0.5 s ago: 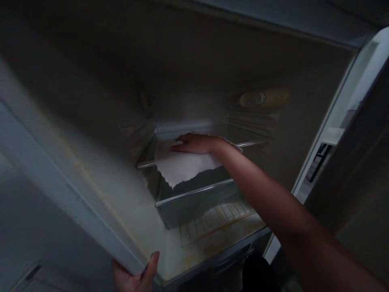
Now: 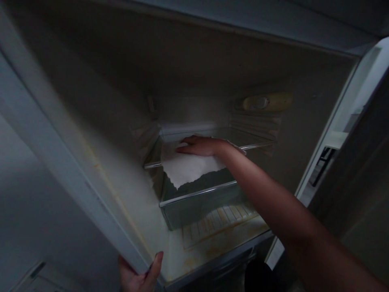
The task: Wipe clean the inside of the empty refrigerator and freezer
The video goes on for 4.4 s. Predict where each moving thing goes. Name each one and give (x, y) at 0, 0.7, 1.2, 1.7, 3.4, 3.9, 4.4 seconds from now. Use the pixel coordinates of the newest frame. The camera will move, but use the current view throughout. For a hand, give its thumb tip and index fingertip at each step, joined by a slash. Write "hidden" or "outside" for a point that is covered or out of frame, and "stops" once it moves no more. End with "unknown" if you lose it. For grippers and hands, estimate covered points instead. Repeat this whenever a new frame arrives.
white paper towel: (191, 161) (178, 163) (240, 156) hidden hidden hidden (165, 170)
right hand: (175, 150)/(179, 142) (158, 170)/(167, 159) (228, 139)/(230, 139) unknown

